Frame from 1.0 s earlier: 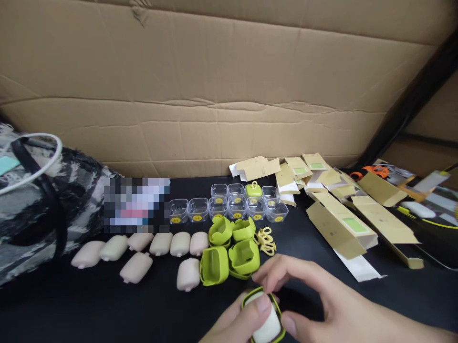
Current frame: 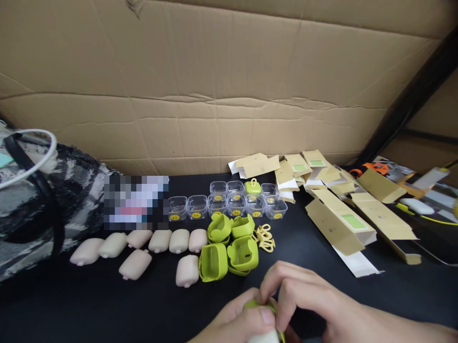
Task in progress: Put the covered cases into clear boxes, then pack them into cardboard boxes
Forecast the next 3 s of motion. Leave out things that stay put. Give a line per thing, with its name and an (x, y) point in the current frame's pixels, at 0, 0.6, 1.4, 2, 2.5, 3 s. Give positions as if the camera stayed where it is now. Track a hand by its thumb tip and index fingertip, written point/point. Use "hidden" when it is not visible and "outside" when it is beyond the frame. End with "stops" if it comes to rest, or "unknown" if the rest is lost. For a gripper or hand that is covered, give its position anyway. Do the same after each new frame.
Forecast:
cream earbud case: (264, 336) (262, 330) outside (263, 323) (264, 318) (263, 315)
green silicone cover with yellow loop: (266, 316) (270, 320) (260, 317) (277, 317) (269, 316) (268, 313)
left hand: (281, 314)/(280, 324) (265, 297)/(276, 319) (272, 342)/(280, 332) outside/(262, 285) outside/(267, 298) (288, 342)/(264, 290)
right hand: outside (284, 340)/(285, 342) outside (284, 329)/(278, 313) (294, 328)/(285, 312) (291, 329)/(284, 308)

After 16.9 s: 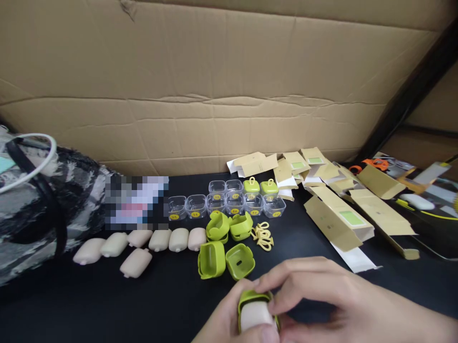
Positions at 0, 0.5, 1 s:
pale pink earbud case: (256, 317) (261, 327) (264, 329)
right hand: outside/(271, 327) outside outside

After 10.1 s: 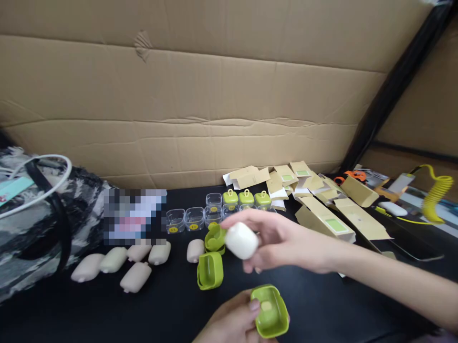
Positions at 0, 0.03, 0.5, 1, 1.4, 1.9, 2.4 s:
cream earbud case: (242, 240) (253, 246) (267, 308) (270, 304) (273, 323) (261, 313) (256, 324)
green silicone cover with yellow loop: (270, 313) (270, 313) (281, 310) (267, 312) (257, 317) (271, 321) (256, 306)
right hand: (249, 277)/(220, 235) (260, 283)/(229, 238) (271, 338)/(254, 293) (268, 325)/(251, 298) (277, 339)/(251, 307) outside/(244, 290) (272, 325)/(262, 323)

